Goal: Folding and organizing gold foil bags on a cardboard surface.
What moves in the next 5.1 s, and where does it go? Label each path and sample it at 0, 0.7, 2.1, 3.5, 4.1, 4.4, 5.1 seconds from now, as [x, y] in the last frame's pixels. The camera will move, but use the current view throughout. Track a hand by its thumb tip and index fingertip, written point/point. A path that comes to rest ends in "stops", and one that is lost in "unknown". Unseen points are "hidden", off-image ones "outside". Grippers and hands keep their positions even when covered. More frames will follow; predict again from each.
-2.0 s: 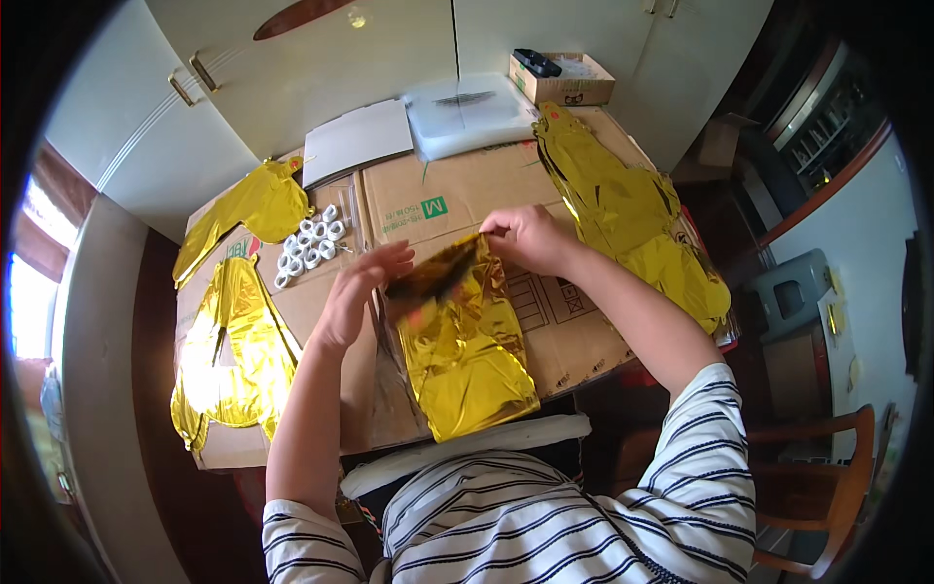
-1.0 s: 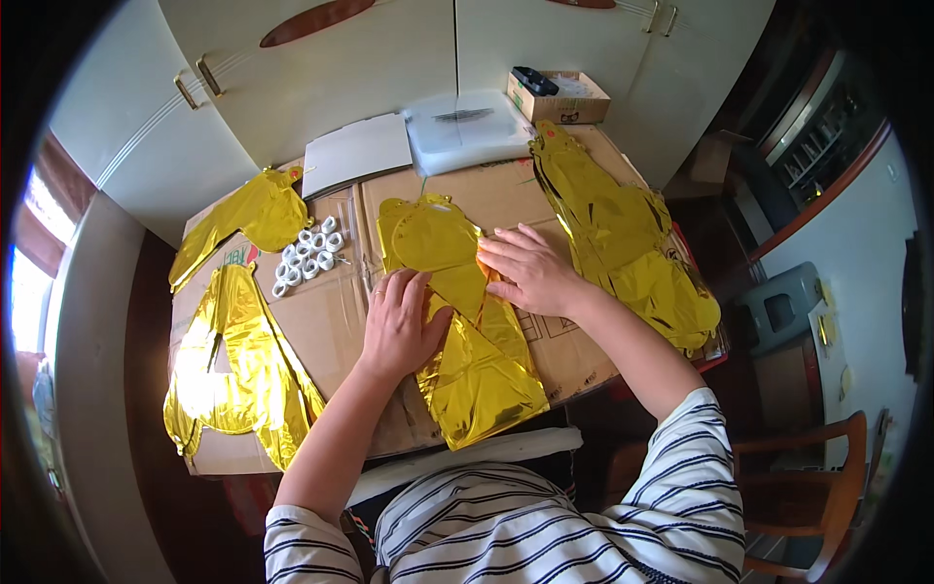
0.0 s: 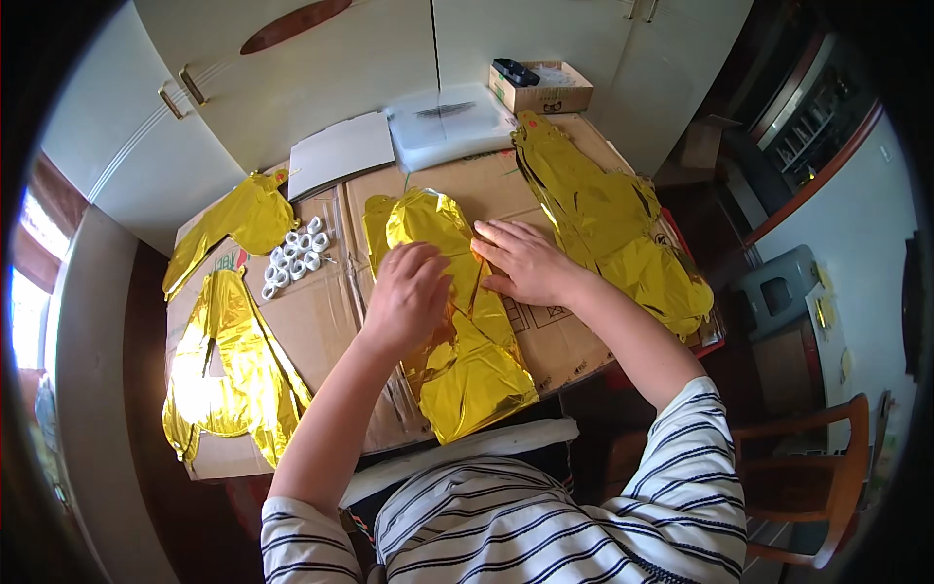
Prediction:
left hand: [446, 282]/[445, 258] [467, 261]/[475, 234] [489, 268]/[472, 217] [479, 272]/[481, 241] [488, 279]/[479, 239] [490, 278]/[476, 236] [496, 281]/[477, 232]
right hand: [484, 283]/[477, 241] [504, 325]/[498, 284] [513, 344]/[501, 320] [510, 356]/[504, 328] [515, 358]/[505, 333] [515, 359]/[504, 333] [542, 401]/[525, 385]

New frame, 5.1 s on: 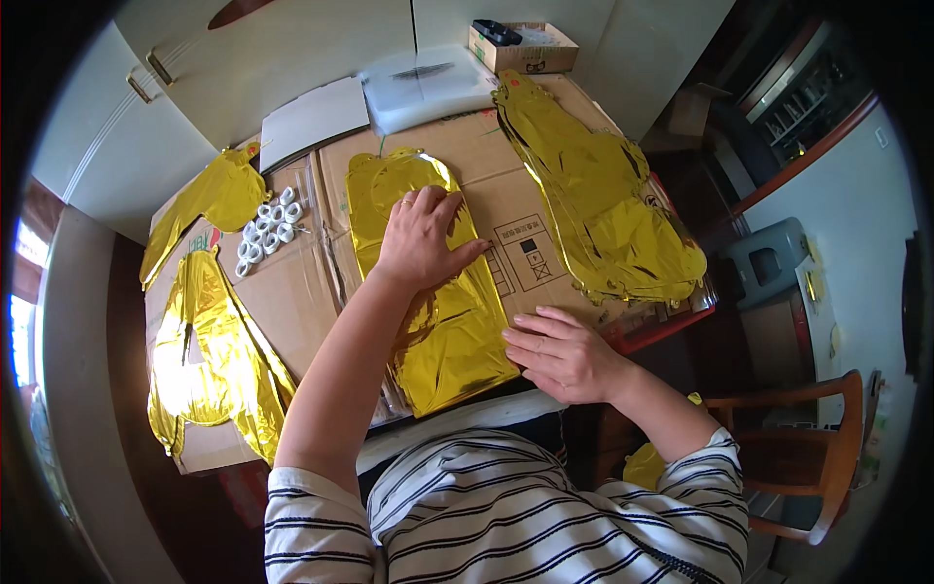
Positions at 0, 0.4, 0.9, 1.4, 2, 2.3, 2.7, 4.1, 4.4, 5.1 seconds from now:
left hand: [478, 244]/[457, 194] [479, 244]/[457, 192] [466, 206]/[432, 179] [455, 172]/[425, 157] [344, 248]/[333, 231] [353, 210]/[319, 185] [358, 200]/[314, 168] [366, 225]/[330, 202] [372, 237]/[329, 195] [371, 234]/[339, 192]
right hand: [530, 370]/[512, 353] [486, 312]/[474, 280] [487, 318]/[477, 287] [487, 319]/[477, 288] [489, 318]/[479, 285] [491, 244]/[484, 234] [460, 194]/[467, 199] [443, 198]/[455, 193] [448, 204]/[456, 201] [462, 202]/[460, 196]

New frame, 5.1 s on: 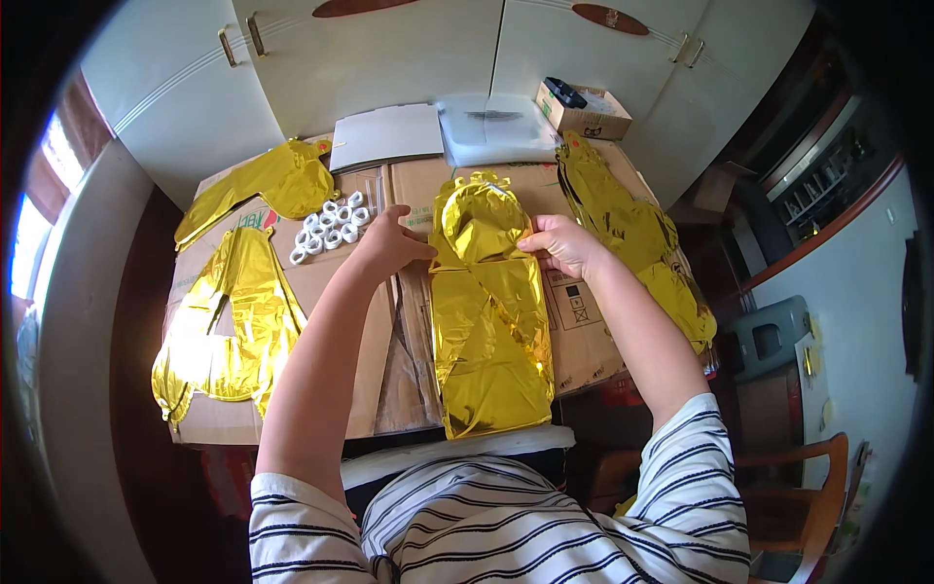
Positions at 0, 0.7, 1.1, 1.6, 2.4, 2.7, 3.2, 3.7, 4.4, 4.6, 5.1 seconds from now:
folded gold foil balloon: [489, 307] [485, 307] [490, 298] [484, 298] [481, 295] [484, 298] [484, 304] [481, 303] [479, 348] stops
left hand: [430, 254]/[403, 209] [430, 242]/[408, 207] [453, 238]/[451, 224] [465, 248]/[462, 232] [458, 241]/[459, 226] [462, 247]/[463, 234] [499, 299]/[507, 280] [487, 306]/[483, 284] [476, 316]/[485, 292] [458, 334]/[475, 303] [447, 294]/[458, 271]
right hand: [518, 242]/[516, 237] [504, 241]/[504, 240] [520, 231]/[515, 230] [515, 247]/[507, 234] [514, 255]/[511, 254] [510, 229]/[499, 217] [498, 223]/[499, 224] [504, 231]/[500, 231] [512, 294]/[496, 284] [513, 306]/[499, 301] [523, 314]/[498, 304]

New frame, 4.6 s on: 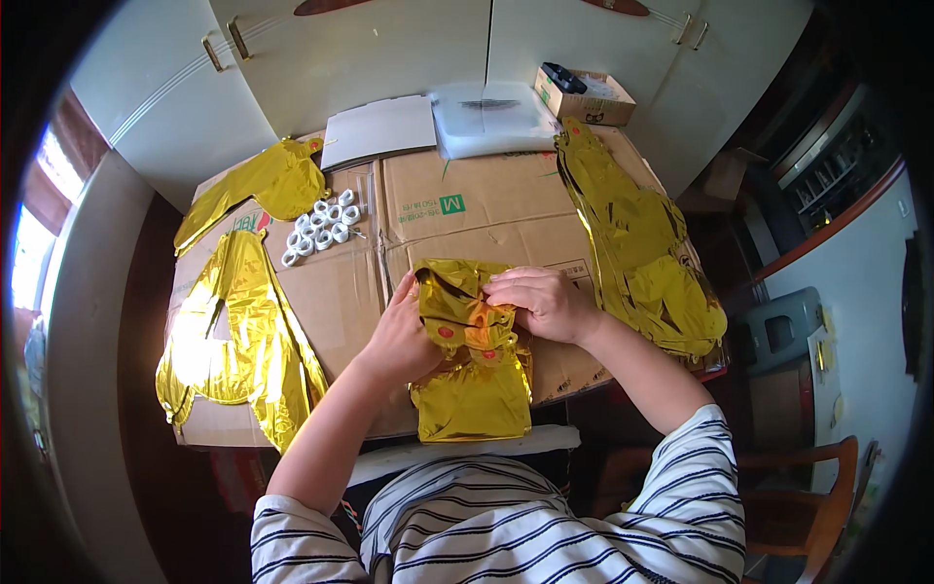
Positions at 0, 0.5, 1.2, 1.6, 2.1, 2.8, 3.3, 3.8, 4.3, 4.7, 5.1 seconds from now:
left hand: [452, 335]/[469, 302] [439, 294]/[450, 270] [401, 270]/[420, 251] [406, 277]/[420, 263] [396, 276]/[408, 264] [397, 277]/[406, 265] [397, 280]/[406, 266] [392, 285]/[406, 267] [390, 285]/[405, 266] [390, 285]/[400, 274] [388, 291]/[397, 278]
right hand: [510, 305]/[494, 300] [520, 312]/[493, 303] [534, 271]/[529, 262] [534, 274]/[524, 264] [525, 271]/[520, 260] [523, 271]/[521, 265] [527, 263]/[521, 258] [521, 264]/[525, 265] [520, 263]/[530, 267] [524, 267]/[529, 268] [522, 273]/[528, 274]

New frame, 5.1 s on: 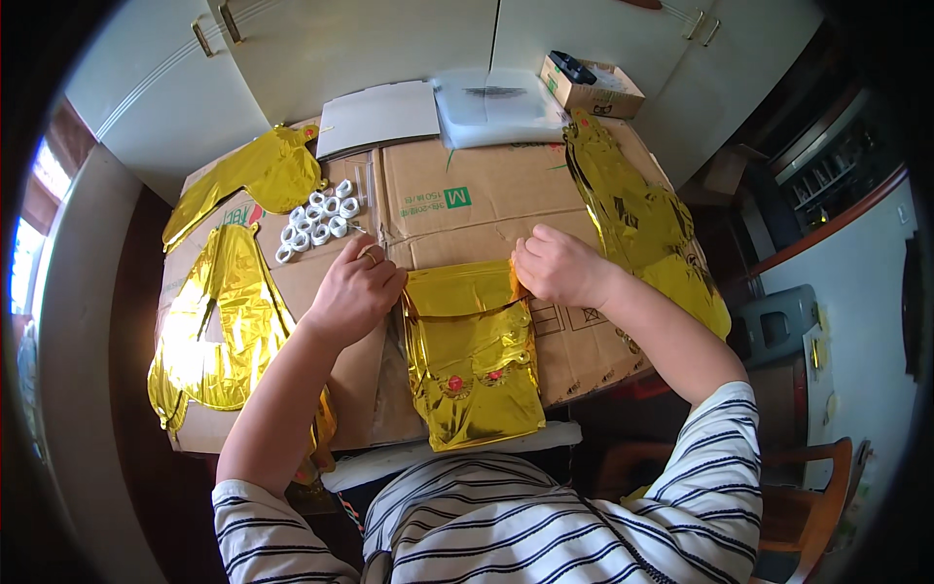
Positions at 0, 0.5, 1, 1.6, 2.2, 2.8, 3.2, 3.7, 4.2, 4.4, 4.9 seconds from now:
folded gold foil balloon: [473, 353] [476, 360] [472, 363] [471, 363] [465, 368] [468, 376] [464, 374] [499, 344] stops
left hand: [391, 288]/[400, 275] [456, 301]/[469, 260] [448, 338]/[463, 282] [472, 318]/[491, 265] [467, 342]/[477, 278] [467, 356]/[484, 295] [451, 363]/[476, 311] [480, 318]/[488, 275] [437, 327]/[435, 276] [431, 324]/[434, 276] [431, 327]/[434, 289]
right hand: [530, 270]/[536, 271] [538, 268]/[530, 260] [543, 288]/[521, 274] [534, 290]/[513, 275] [539, 320]/[521, 304] [532, 302]/[527, 295] [533, 306]/[523, 295] [525, 286]/[520, 277] [497, 323]/[483, 287] [495, 321]/[481, 290] [494, 323]/[476, 294]

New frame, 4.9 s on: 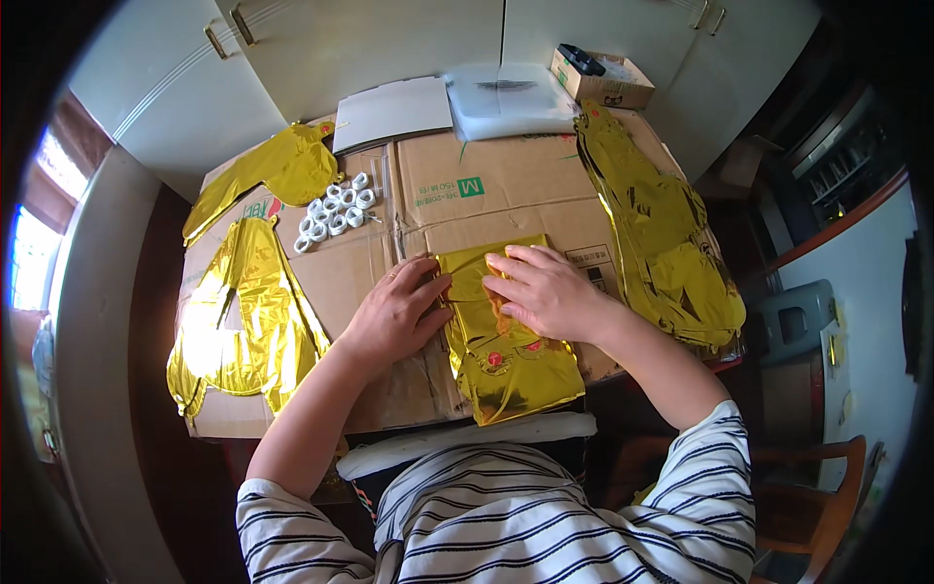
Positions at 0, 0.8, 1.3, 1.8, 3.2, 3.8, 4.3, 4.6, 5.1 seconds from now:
folded gold foil balloon: [508, 327] [502, 326] [502, 327] [498, 328] [495, 341] [502, 338] [501, 157] [493, 257] [494, 293]
left hand: [445, 314]/[448, 276] [444, 299]/[450, 275] [443, 293]/[451, 274] [441, 300]/[445, 284] [472, 339]/[465, 266] [456, 283]/[457, 242] [431, 146]/[433, 120] [454, 337]/[459, 324] [461, 369]/[472, 347]
right hand: [507, 310]/[489, 281] [507, 310]/[492, 280] [505, 309]/[491, 280] [506, 307]/[494, 276] [515, 260]/[523, 253] [533, 266]/[540, 261] [587, 130]/[593, 117] [563, 324]/[565, 323] [556, 355]/[557, 352]

